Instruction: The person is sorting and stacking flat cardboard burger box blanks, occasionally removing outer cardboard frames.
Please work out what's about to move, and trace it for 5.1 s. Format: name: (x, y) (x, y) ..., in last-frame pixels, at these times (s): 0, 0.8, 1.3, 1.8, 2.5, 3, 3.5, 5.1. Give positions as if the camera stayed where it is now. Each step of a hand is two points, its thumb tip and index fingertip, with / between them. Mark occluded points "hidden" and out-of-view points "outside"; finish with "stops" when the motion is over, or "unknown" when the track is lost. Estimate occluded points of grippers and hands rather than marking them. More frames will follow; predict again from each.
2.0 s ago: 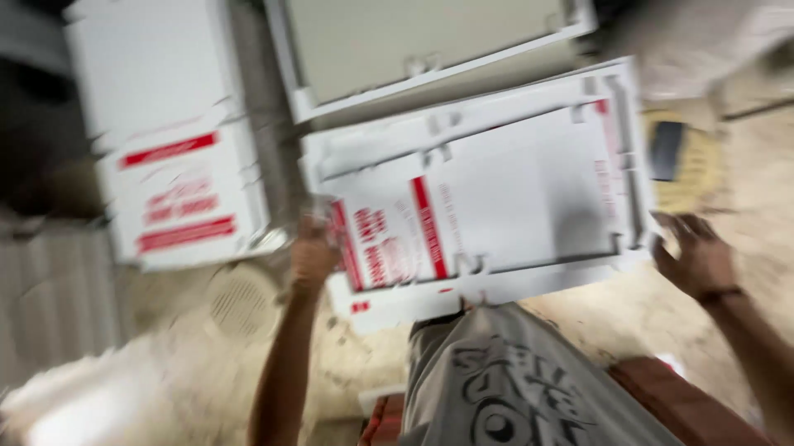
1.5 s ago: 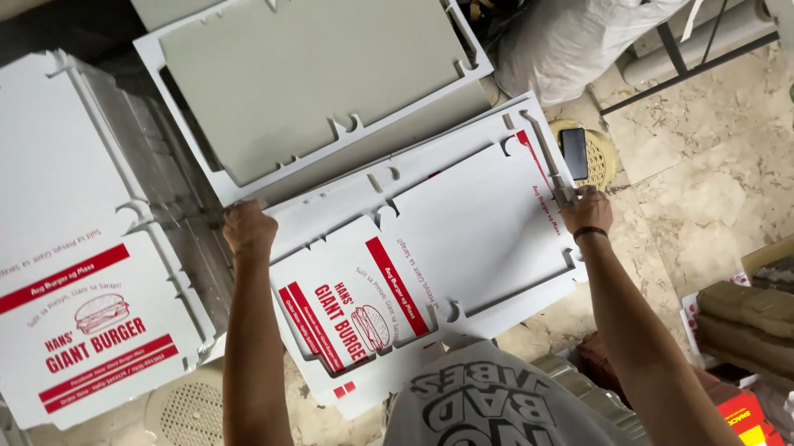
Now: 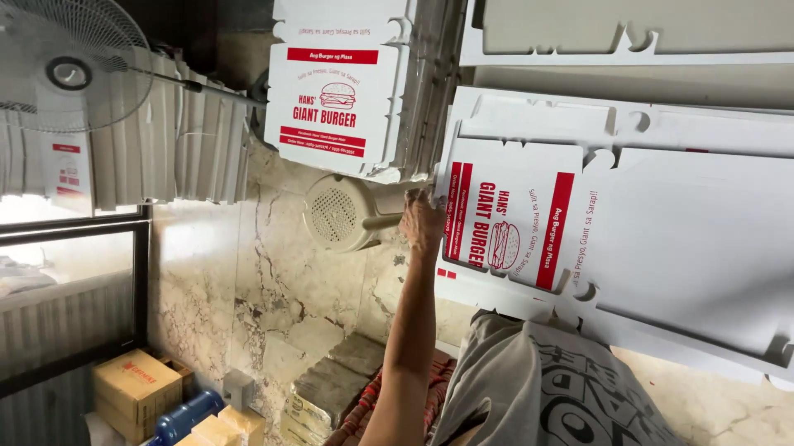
white die-cut cardboard outer frame: (620, 229) (635, 232) (652, 216) (706, 164) outside outside outside outside
left hand: (438, 198)/(430, 190) (433, 197)/(426, 192) (441, 196)/(429, 209) (451, 146)/(442, 134) outside outside outside outside

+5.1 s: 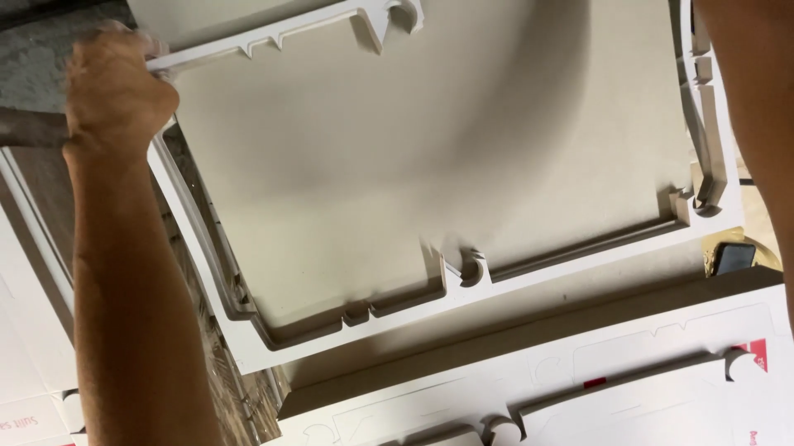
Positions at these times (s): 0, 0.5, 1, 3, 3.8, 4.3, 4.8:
white die-cut cardboard outer frame: (434, 155) (444, 151) (433, 153) (473, 133) (449, 143) (440, 149) (442, 99)
bunch of cut burger box blanks: (608, 419) (608, 419) (608, 419) (608, 419) (608, 419) (608, 419) outside
left hand: (163, 84)/(162, 54) (157, 87)/(172, 55) (190, 76)/(130, 24) (235, 277)/(235, 278) (238, 287)/(239, 283) (237, 293)/(218, 282) outside

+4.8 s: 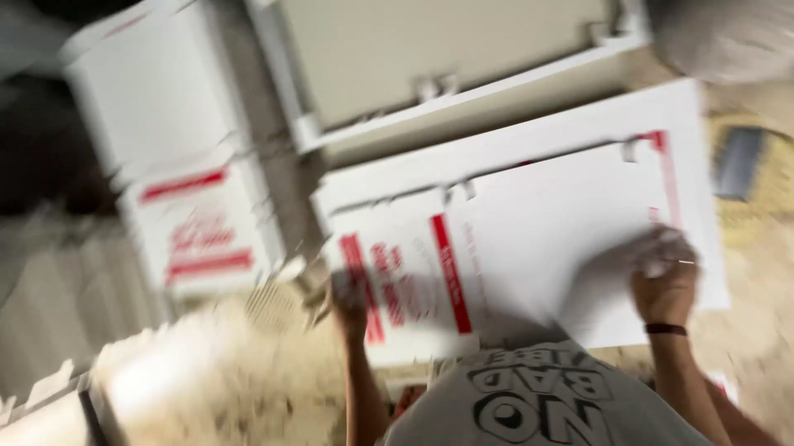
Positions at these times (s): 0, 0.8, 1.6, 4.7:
bunch of cut burger box blanks: (502, 248) (485, 261) (140, 183) (156, 165)
bunch of rectangular printed burger box sheets: hidden hidden (322, 256) (501, 232)
left hand: (354, 280)/(355, 271) (318, 357)/(324, 333) (168, 315)/(186, 315) (352, 295)/(324, 281)
right hand: (665, 244)/(674, 237) (607, 218)/(616, 213) outside (686, 221)/(675, 214)

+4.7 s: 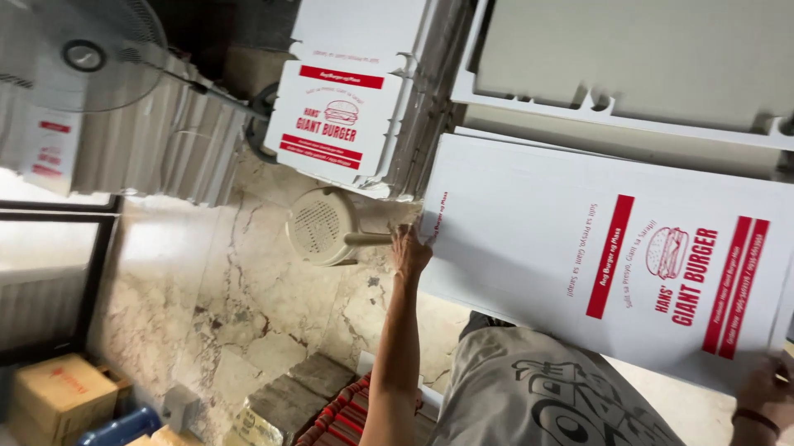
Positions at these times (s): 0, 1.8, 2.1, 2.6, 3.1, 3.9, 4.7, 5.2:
bunch of rectangular printed burger box sheets: (608, 254) (607, 251) (586, 243) (593, 231) (600, 235) (599, 227) (608, 213) (599, 240)
left hand: (433, 239)/(417, 214) (448, 155)/(446, 147) (466, 151)/(448, 151) (458, 159)/(455, 150) (399, 218)/(409, 205) (454, 158)/(445, 128) (439, 155)/(445, 149) (421, 203)/(429, 189)
right hand: (777, 357)/(767, 346) (791, 349)/(781, 361) (759, 321)/(769, 324) (774, 334)/(782, 318) (791, 320)/outside (783, 302)/(781, 315) (672, 197)/(679, 171) (738, 225)/(749, 222)

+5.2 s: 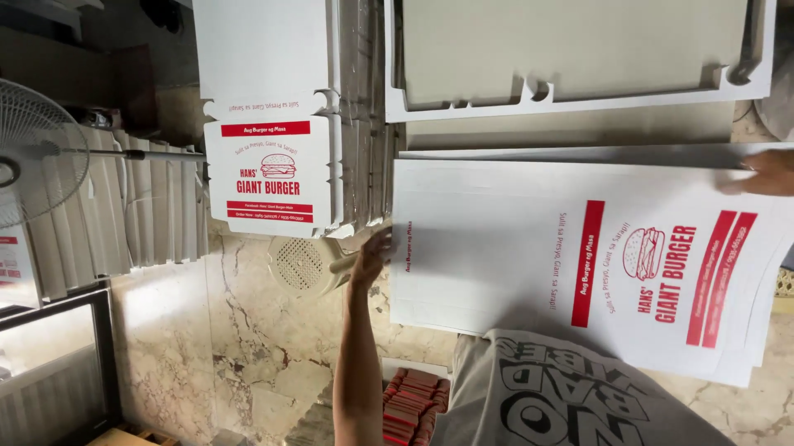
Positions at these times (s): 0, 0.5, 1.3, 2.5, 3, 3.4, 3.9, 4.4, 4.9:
bunch of rectangular printed burger box sheets: (577, 260) (584, 248) (557, 243) (552, 238) (571, 242) (554, 238) (548, 238) (559, 243) (570, 244)
left hand: (392, 247)/(396, 229) (402, 268)/(397, 241) (414, 308)/(399, 286) (407, 299)/(393, 273) (411, 301)/(390, 278) (415, 299)/(394, 278) (419, 297)/(399, 281) (418, 297)/(398, 279) (419, 297)/(392, 275)
right hand: (713, 187)/(724, 177) (733, 165)/(748, 142) (744, 357)/(758, 349) (729, 321)/(732, 324) (726, 313)/(745, 330) (736, 321)/(783, 340) (759, 336)/(768, 345) (757, 336)/(758, 332) (785, 344)/(750, 326)

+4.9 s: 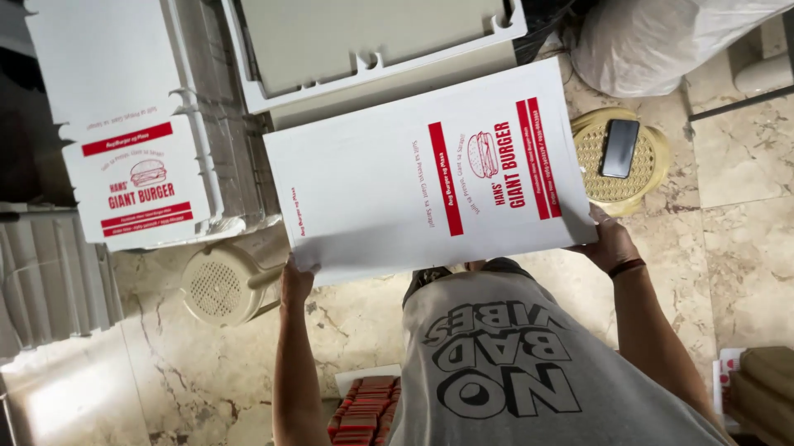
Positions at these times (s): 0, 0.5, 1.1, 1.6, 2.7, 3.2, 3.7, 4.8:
bunch of rectangular printed burger box sheets: (428, 176) (443, 179) (416, 210) (418, 215) (416, 208) (408, 220) (413, 221) (417, 223)
left hand: (320, 264)/(293, 252) (396, 312)/(412, 310) (299, 299)/(296, 288) (301, 308)/(289, 298) (526, 242)/(514, 194) (482, 148)/(475, 125) (514, 203)/(512, 167) (465, 238)/(491, 207)
right hand: (592, 203)/(574, 204) (592, 199)/(582, 196) (560, 249)/(565, 241) (579, 254)/(562, 249) (558, 267)/(557, 297) (551, 181)/(553, 206) (540, 164)/(552, 176) (614, 132)/(612, 137)

